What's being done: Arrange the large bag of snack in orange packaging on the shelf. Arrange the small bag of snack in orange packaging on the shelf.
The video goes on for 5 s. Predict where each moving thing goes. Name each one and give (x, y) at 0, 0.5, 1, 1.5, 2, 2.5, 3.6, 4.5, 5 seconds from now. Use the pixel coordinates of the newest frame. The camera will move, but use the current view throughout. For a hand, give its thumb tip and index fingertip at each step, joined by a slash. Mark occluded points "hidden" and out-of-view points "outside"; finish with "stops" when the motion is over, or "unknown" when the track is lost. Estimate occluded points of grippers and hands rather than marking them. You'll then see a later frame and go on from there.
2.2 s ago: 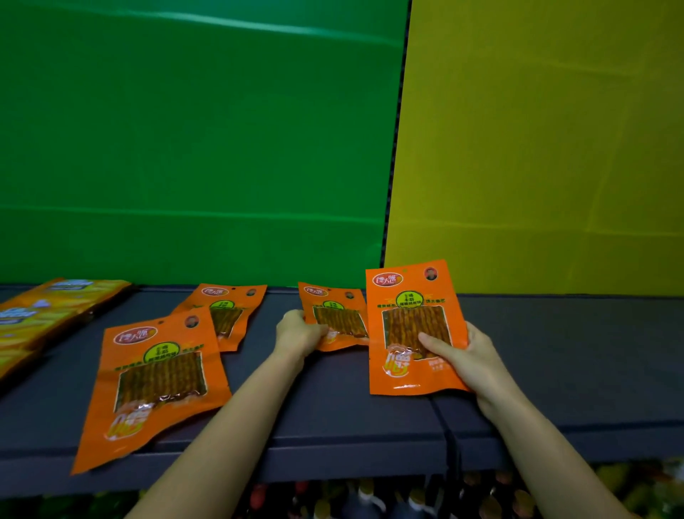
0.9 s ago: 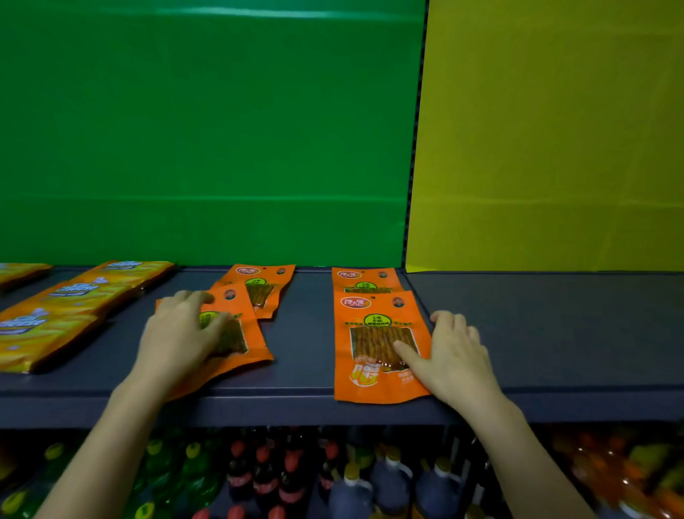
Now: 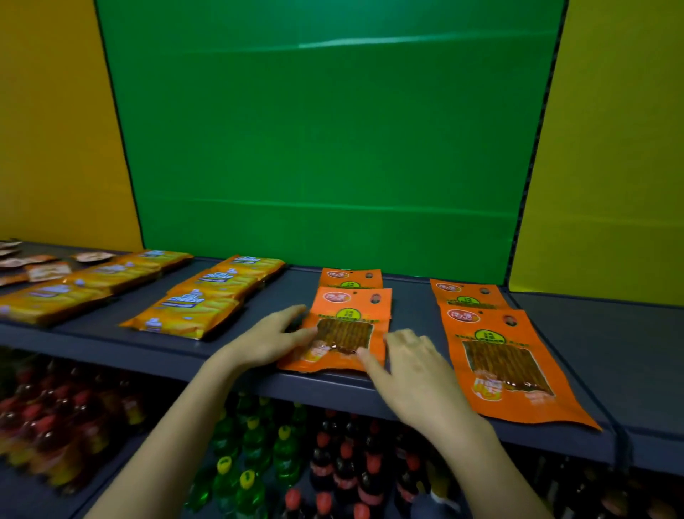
small orange snack packet: hidden outside outside outside outside outside (29, 264) (14, 266) outside
small orange snack packet: hidden (44, 268) (44, 268) (44, 268) (44, 268) (44, 268) hidden (18, 271) outside
small orange snack packet: hidden hidden outside outside outside outside outside (3, 251) outside
small orange snack packet: hidden hidden outside outside outside outside outside (6, 237) outside
small orange snack packet: hidden hidden (0, 258) (0, 258) (0, 258) (0, 258) (0, 258) outside outside
left hand: (317, 326)/(309, 300) outside outside outside outside outside outside (8, 262)/(6, 255) outside
right hand: (358, 341)/(379, 336) (80, 304)/(93, 286) outside outside outside outside (20, 263)/(54, 259) (14, 264)/(31, 262) outside

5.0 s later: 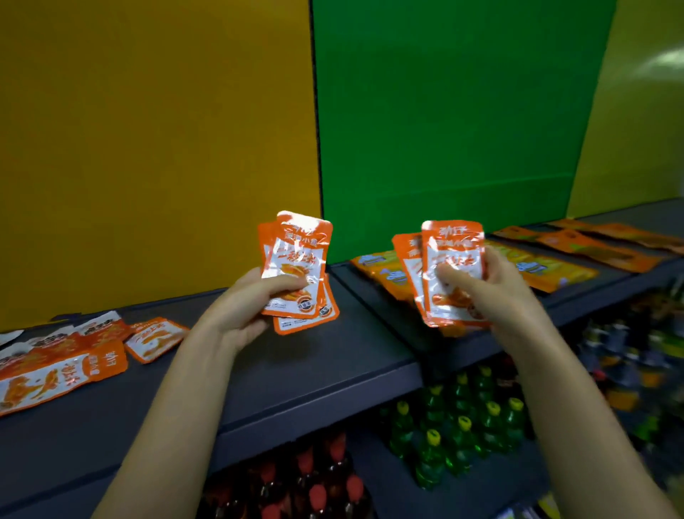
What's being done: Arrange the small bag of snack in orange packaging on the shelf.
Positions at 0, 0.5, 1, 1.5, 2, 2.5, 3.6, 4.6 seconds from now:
small orange snack packet: (454, 272) outside outside outside outside outside (628, 207) outside
small orange snack packet: (411, 273) outside outside outside outside outside (627, 198) (649, 197)
small orange snack packet: (296, 265) (573, 290) outside outside outside outside (633, 184) (651, 187)
small orange snack packet: (268, 251) (546, 272) outside outside outside outside (628, 183) (644, 183)
small orange snack packet: (310, 316) (598, 346) outside outside outside outside (637, 208) (654, 207)
left hand: (308, 278)/(303, 267) (585, 306)/(589, 293) outside outside outside outside (628, 191)/(630, 193) (642, 186)/(650, 190)
right hand: (436, 268)/(444, 255) outside outside outside outside outside (600, 211)/(595, 212) (647, 191)/(656, 196)

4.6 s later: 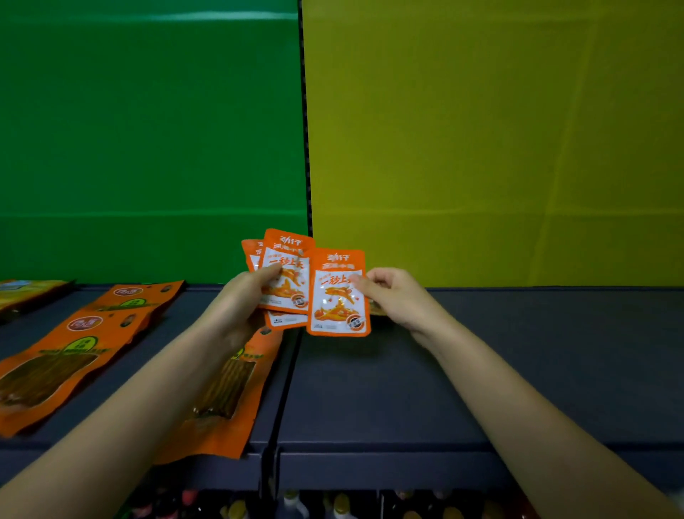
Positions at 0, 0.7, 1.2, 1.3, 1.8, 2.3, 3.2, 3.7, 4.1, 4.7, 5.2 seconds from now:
small orange snack packet: (339, 292) (376, 337) stops
small orange snack packet: (286, 272) (279, 281) (315, 311) (324, 315) (377, 357) (380, 394) (445, 386) stops
small orange snack packet: (253, 259) (247, 268) (284, 291) (293, 292) (280, 285) (302, 282) (459, 277) (449, 304) (451, 305) (449, 298) (449, 298)
small orange snack packet: (284, 318) (288, 324) (313, 362) (319, 365) (277, 336) (294, 333) (445, 287) (438, 293) (475, 308) (519, 336) (513, 338)
left hand: (285, 266)/(296, 277) (281, 276)/(288, 287) (316, 305)/(321, 314) (326, 307)/(323, 313) (270, 282)/(286, 293) (295, 277)/(307, 294) (416, 266)/(424, 275) (404, 281)/(405, 287) (439, 299)/(440, 302) (494, 317)/(477, 315) (488, 321)/(467, 325)
right hand: (349, 277)/(356, 294) (383, 318)/(407, 336) (352, 289)/(355, 329) (334, 291)/(351, 327) (384, 335)/(393, 364) (381, 366)/(410, 387) (488, 281)/(491, 298) (470, 301)/(487, 319) (475, 300)/(494, 318) (545, 337)/(571, 351) (551, 340)/(569, 353)

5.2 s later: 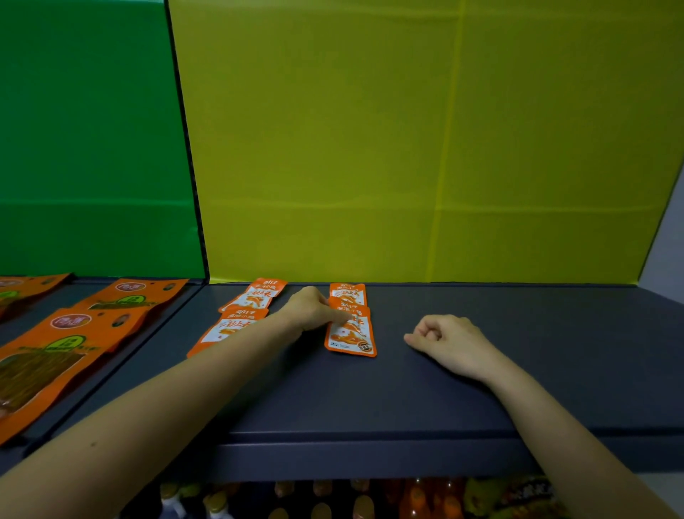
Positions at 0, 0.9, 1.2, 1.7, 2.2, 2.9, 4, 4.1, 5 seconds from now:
small orange snack packet: (351, 330) (265, 356) hidden hidden hidden hidden hidden hidden hidden
left hand: (353, 315)/(336, 318) outside unknown
right hand: (402, 333)/(415, 346) outside outside outside outside unknown

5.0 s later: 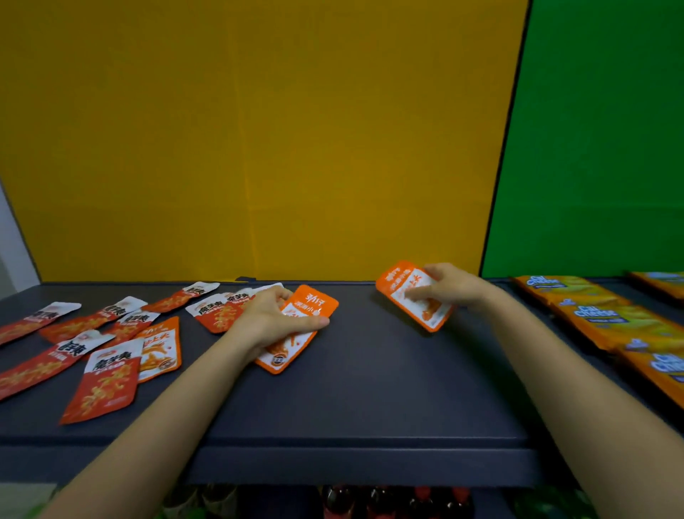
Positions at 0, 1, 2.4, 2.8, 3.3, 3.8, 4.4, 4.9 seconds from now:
small orange snack packet: (415, 295) (425, 300) (166, 342) (269, 331) outside hidden hidden hidden
small orange snack packet: hidden (423, 318) (185, 378) (280, 385) hidden hidden hidden hidden
small orange snack packet: (157, 349) (157, 349) (157, 349) (251, 318) (680, 444) outside hidden hidden
small orange snack packet: (295, 329) (299, 319) (88, 373) (120, 335) (439, 375) outside outside outside
left hand: (328, 316)/(305, 300) (312, 306)/(312, 303) (68, 352)/(82, 351) (106, 303)/(104, 304) (455, 342)/(478, 345) outside outside outside
right hand: (407, 293)/(412, 289) (409, 297)/(417, 298) (153, 337)/(158, 328) (248, 316)/(277, 302) outside unknown

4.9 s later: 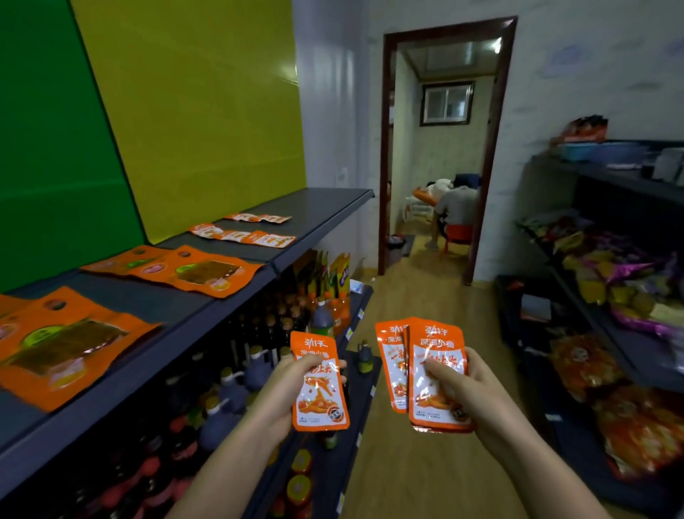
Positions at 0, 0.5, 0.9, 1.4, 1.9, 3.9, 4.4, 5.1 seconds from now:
small orange snack packet: (439, 373) (419, 278) (377, 237) (333, 195) (297, 221) (304, 222) stops
small orange snack packet: hidden hidden (371, 250) (319, 204) (310, 198) (278, 201) (304, 183) (304, 183)
small orange snack packet: (394, 365) (387, 278) (342, 242) (274, 218) (256, 223) (265, 204) (277, 201) (282, 215)
small orange snack packet: (318, 382) (396, 303) (356, 263) (298, 232) (295, 228) (289, 207) (297, 204) (305, 206)
left hand: (324, 356)/(336, 356) (402, 265)/(402, 267) (361, 231)/(355, 233) (297, 203)/(290, 205) (282, 202)/(280, 206) (280, 187)/(279, 192) (290, 187)/(292, 188) (301, 197)/(303, 199)
right hand: (424, 359)/(429, 349) (409, 271)/(404, 268) (367, 232)/(359, 233) (323, 191)/(320, 195) (290, 215)/(290, 223) (272, 198)/(275, 203) (284, 178)/(288, 194) (290, 199)/(292, 208)

